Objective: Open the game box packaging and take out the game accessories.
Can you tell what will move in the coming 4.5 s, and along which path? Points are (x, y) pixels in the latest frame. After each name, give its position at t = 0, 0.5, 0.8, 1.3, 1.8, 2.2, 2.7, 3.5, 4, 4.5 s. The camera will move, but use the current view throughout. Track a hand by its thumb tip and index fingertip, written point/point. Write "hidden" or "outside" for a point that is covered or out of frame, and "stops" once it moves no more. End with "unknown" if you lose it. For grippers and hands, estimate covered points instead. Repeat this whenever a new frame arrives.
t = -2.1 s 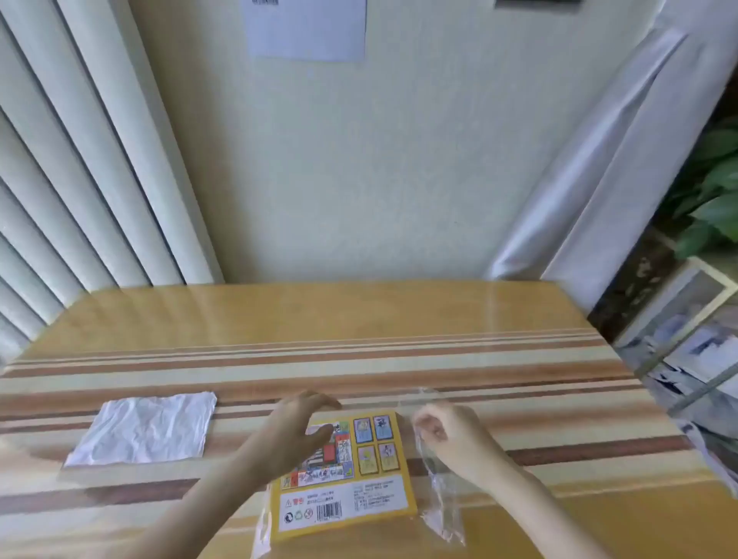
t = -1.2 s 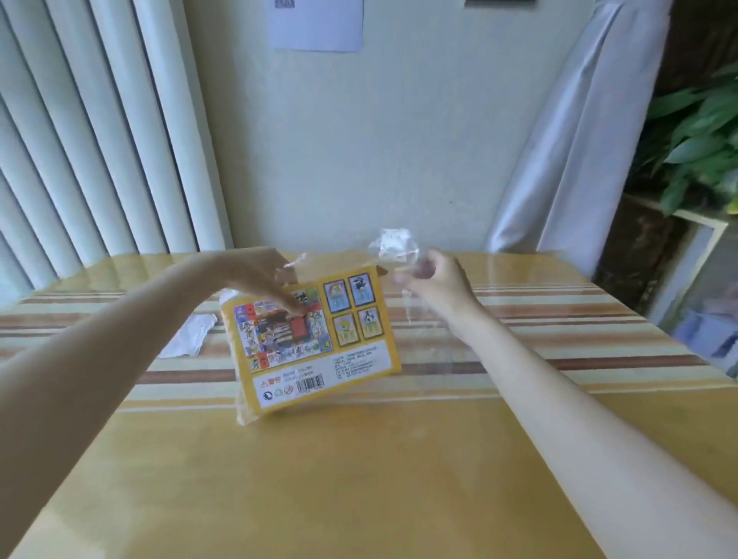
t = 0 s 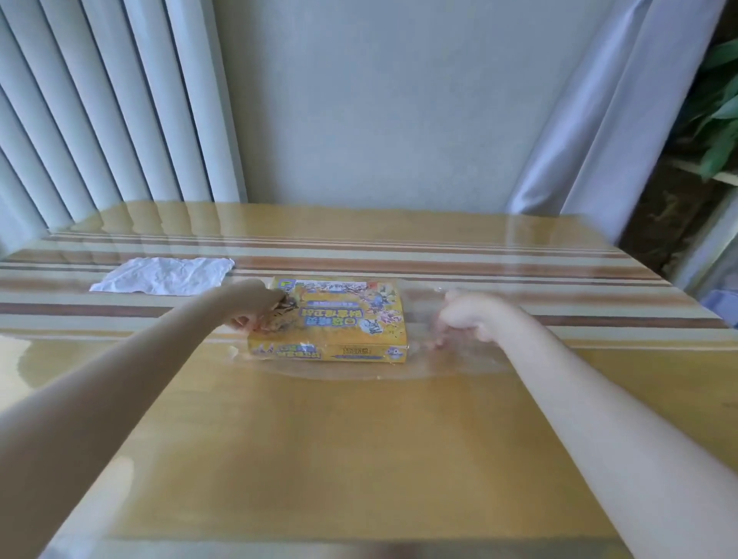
yellow game box: (330, 319) (322, 314) (321, 312) (325, 296) (366, 246) (310, 273) (290, 265) (288, 268) (290, 282) (293, 285)
clear plastic bag: (363, 325) (342, 318) (340, 317) (309, 291) (166, 230) (156, 239) (166, 222) stops
left hand: (271, 293)/(260, 315) (250, 283)/(247, 303) (273, 293)/(255, 310) (236, 283)/(238, 282) (125, 267)/(133, 275) (131, 260)/(104, 262) (199, 278)/(197, 272) (344, 302)/(349, 196) (349, 300)/(347, 195) (344, 321)/(359, 211)
right hand: (437, 339)/(421, 325) (395, 311)/(399, 305) (393, 320)/(388, 310) (377, 280)/(381, 281) (404, 249)/(413, 248) (350, 272)/(359, 274) (328, 262)/(344, 270) (332, 246)/(344, 246) (346, 239)/(338, 248) (366, 269)/(356, 274)

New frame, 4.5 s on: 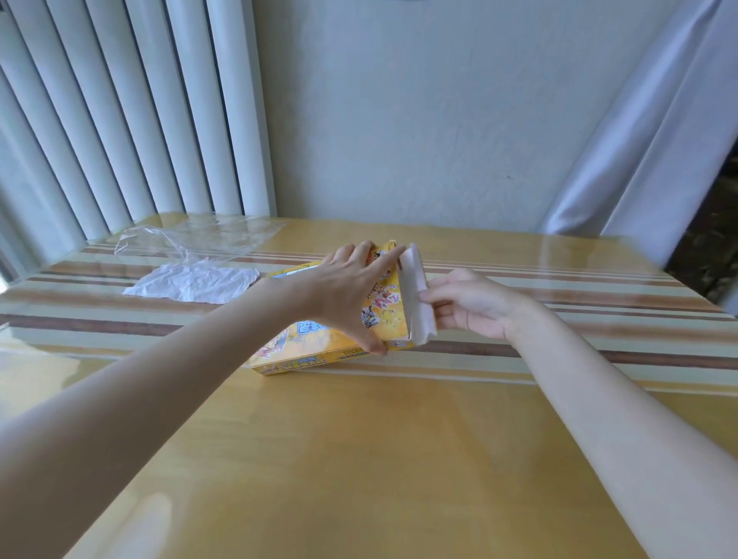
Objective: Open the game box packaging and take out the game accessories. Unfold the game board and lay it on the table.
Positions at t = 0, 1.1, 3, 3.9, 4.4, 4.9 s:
yellow game box: (340, 317) (335, 342) (50, 340) (120, 327) stops
folding paper game board: hidden hidden (347, 291) (483, 285) (487, 294) (423, 283)
clear plastic tray: hidden hidden (325, 327) (574, 309) (579, 305) (604, 295)
colorful plastic pawns: hidden hidden hidden (561, 326) (557, 328) (600, 311)
left hand: (387, 354)/(404, 236) (386, 394)/(412, 276) (217, 302)/(204, 267) (435, 281)/(445, 282) (446, 291)/(453, 288) (358, 274)/(371, 262)
right hand: (410, 297)/(399, 301) (395, 326)/(390, 326) (375, 285)/(401, 274) (585, 317)/(593, 327) (579, 311)/(606, 312) (448, 273)/(464, 254)

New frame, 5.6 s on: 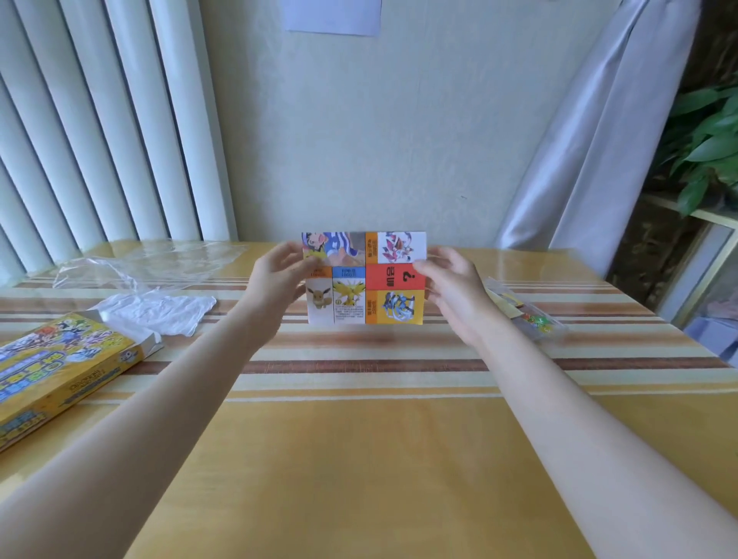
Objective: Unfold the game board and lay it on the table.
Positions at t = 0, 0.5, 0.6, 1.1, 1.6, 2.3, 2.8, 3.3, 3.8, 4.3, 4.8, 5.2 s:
folding paper game board: (364, 278) (361, 272) (365, 277) (369, 374) (361, 388) (293, 214) (284, 303) (299, 342) (292, 343) (277, 337) stops
clear plastic tray: (521, 313) (521, 313) (521, 313) (521, 313) (521, 313) (521, 313) (521, 313) (521, 313) (521, 313) (521, 313) (521, 313) (540, 280)
yellow and white paper sheets: (503, 304) (503, 304) (503, 304) (503, 304) (503, 304) (503, 304) (503, 304) (503, 304) (503, 304) (498, 299) (478, 279) (570, 275)
left hand: (317, 260)/(319, 259) (288, 245)/(303, 260) (304, 260)/(321, 270) (325, 339)/(324, 295) (375, 344)/(355, 355) (251, 156)/(267, 151) (272, 331)/(294, 331) (315, 369)/(306, 333) (360, 373)/(344, 329) (406, 348)/(408, 307) (456, 326)/(457, 305) (475, 325)/(486, 317)
right hand: (412, 263)/(416, 251) (402, 251)/(406, 226) (404, 258)/(421, 214) (384, 344)/(403, 335) (395, 332)/(388, 339) (351, 214)/(369, 173) (401, 269)/(398, 257) (360, 373)/(377, 333) (363, 374)/(379, 326) (431, 298)/(444, 286) (504, 276)/(490, 276) (586, 296)/(579, 279)

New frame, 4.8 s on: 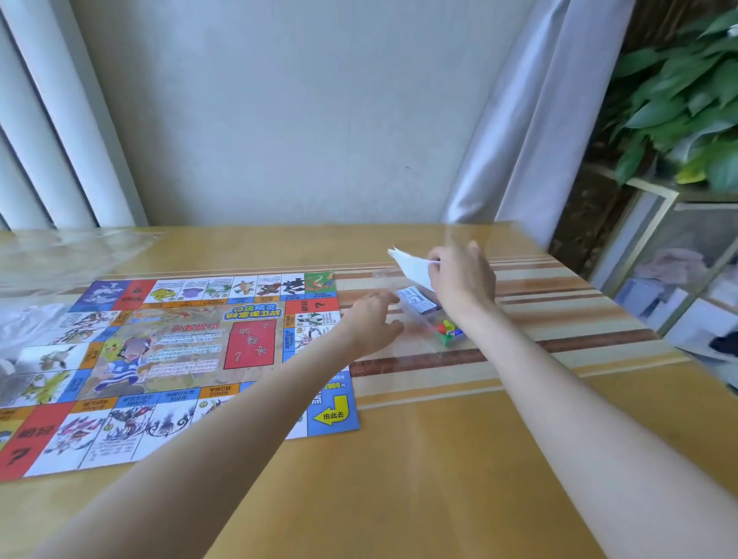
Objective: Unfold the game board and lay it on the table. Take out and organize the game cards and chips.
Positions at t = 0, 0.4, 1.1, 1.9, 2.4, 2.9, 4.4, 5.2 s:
clear plastic tray: (429, 309) (454, 299) (480, 325) (472, 333) (462, 332) (451, 341) (451, 341) (411, 298)
yellow and white paper sheets: (415, 269) (511, 258) (486, 267) (490, 272) stops
yellow card deck: hidden (473, 289) (473, 289) (475, 314) (482, 304) (450, 303) (416, 364) (416, 367)
left hand: (395, 320)/(397, 295) (417, 316)/(429, 305) (442, 281)/(436, 297) (440, 277)/(438, 288) (467, 287)/(435, 276) (434, 279)/(432, 288) (358, 305)/(348, 311) (389, 287)/(371, 284)
right hand: (444, 262)/(431, 261) (529, 277)/(523, 259) (496, 288)/(478, 296) (471, 310)/(458, 303) (468, 300)/(463, 290) (414, 319)/(431, 287) (418, 393)/(412, 357) (424, 311)/(423, 297)

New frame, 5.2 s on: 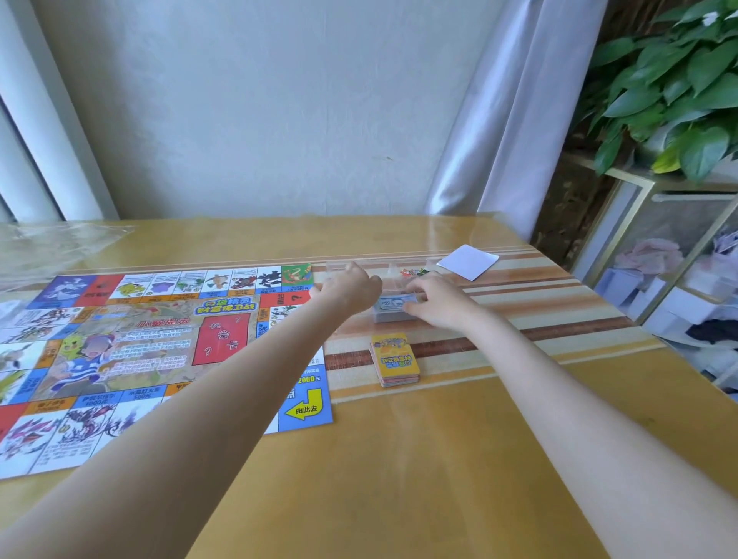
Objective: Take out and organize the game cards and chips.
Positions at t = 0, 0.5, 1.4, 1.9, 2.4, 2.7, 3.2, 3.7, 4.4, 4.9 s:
blue play money stack: (395, 304) (399, 304) (400, 308) (395, 306) (395, 307) (394, 305) (396, 306) (408, 303) (431, 301) (451, 333)
left hand: (366, 277)/(348, 276) (390, 266)/(381, 270) (399, 283)/(377, 273) (404, 281)/(390, 283) (405, 275)/(390, 277) (400, 272)/(375, 269) (388, 270)/(372, 268) (388, 282)/(369, 269) (421, 302)/(417, 276) (436, 343)/(438, 313)
right hand: (402, 302)/(402, 288) (403, 302)/(403, 285) (405, 304)/(390, 286) (405, 304)/(396, 297) (407, 303)/(397, 299) (405, 303)/(397, 299) (402, 299)/(398, 299) (408, 297)/(400, 291) (434, 331)/(439, 307) (460, 352)/(454, 332)

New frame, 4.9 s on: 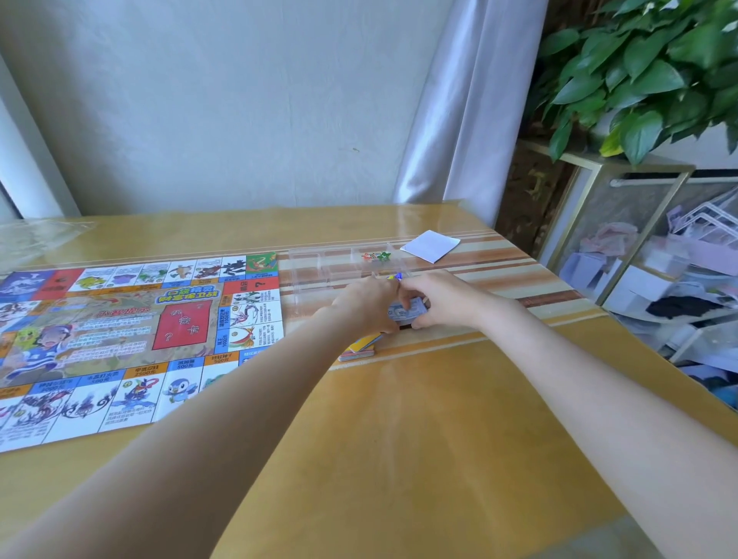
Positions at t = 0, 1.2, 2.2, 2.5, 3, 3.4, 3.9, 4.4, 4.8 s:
colorful plastic pawns: (394, 277) (394, 277) (387, 283) (390, 284) (391, 280) (388, 281) (398, 281) (430, 274) (432, 287)
left hand: (393, 320)/(395, 292) (329, 309)/(329, 306) (352, 285)/(355, 284) (351, 288)/(348, 287) stops
right hand: (415, 327)/(408, 308) (362, 325)/(360, 316) (391, 277)/(385, 284) (394, 277)/(383, 284) (405, 272)/(399, 289) (395, 283)/(384, 283) (374, 286)/(381, 289) (434, 287)/(425, 281) (422, 258)/(410, 263)

